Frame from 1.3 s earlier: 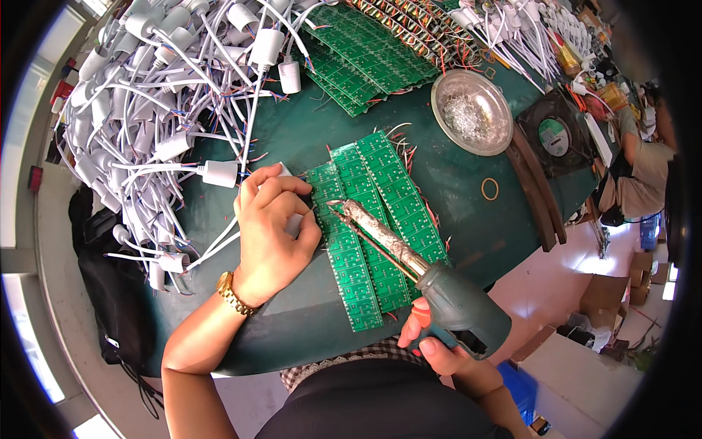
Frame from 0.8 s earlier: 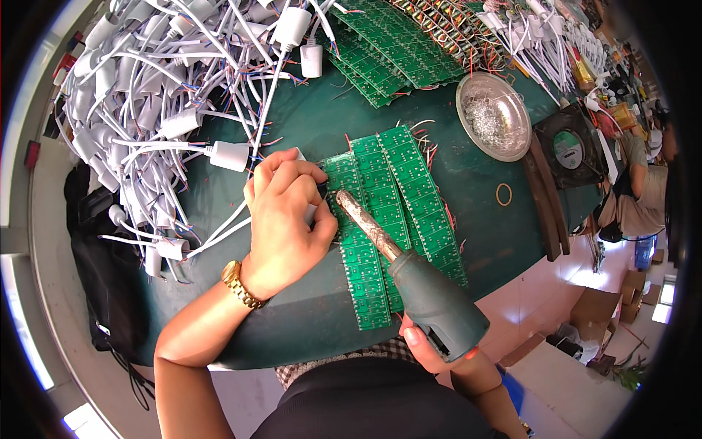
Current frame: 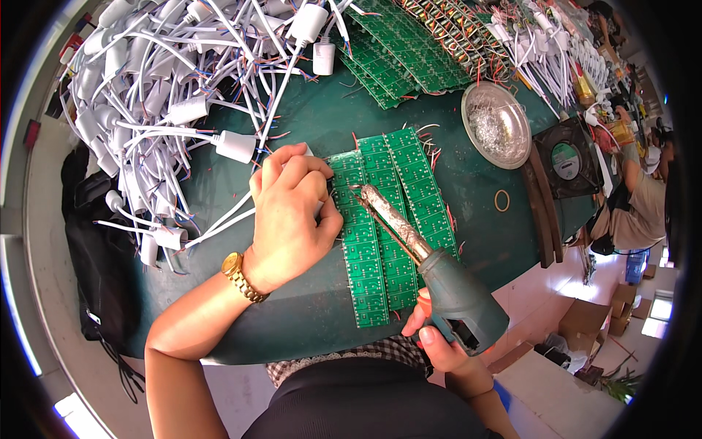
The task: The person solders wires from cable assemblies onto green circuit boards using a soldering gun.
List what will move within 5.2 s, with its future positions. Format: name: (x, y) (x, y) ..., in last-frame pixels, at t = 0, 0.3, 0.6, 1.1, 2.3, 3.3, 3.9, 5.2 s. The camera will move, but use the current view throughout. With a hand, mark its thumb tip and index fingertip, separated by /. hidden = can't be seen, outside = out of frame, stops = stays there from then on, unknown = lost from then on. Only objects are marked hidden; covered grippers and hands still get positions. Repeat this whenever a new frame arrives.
dark green soldering gun: (444, 279) (448, 274) (443, 274) (443, 273) (427, 278) (454, 272) (457, 282) (454, 310)
white cable with cylindrical housing: (236, 146) (236, 146) (236, 146) (236, 146) (236, 146) (236, 146) (236, 146) (326, 170)
white cable with cylindrical housing: (318, 213) (315, 216) (313, 211) hidden (318, 210) (321, 201) (309, 193) (309, 218)
left hand: (318, 202)/(322, 193) (322, 204)/(322, 196) (318, 205)/(323, 196) (320, 201)/(328, 194) (319, 206)/(323, 199) (308, 218)/(305, 190) (272, 191)/(282, 171) (318, 212)/(323, 205)
right hand: (414, 337)/(418, 291) (419, 332)/(422, 287) (415, 334)/(416, 289) (413, 327)/(416, 283) (404, 328)/(407, 308) (440, 322)/(412, 271) (445, 339)/(416, 280) (414, 368)/(412, 307)

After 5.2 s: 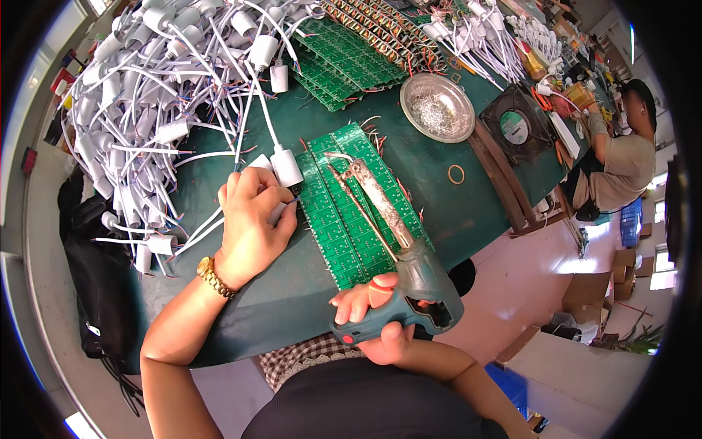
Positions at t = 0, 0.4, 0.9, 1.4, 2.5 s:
dark green soldering gun: (418, 271) (420, 270) (395, 277) (394, 273) (412, 269)
right hand: (391, 332)/(378, 275) (400, 326)/(395, 278) (376, 323)/(375, 305) (380, 320)/(380, 304) (395, 330)/(386, 281)

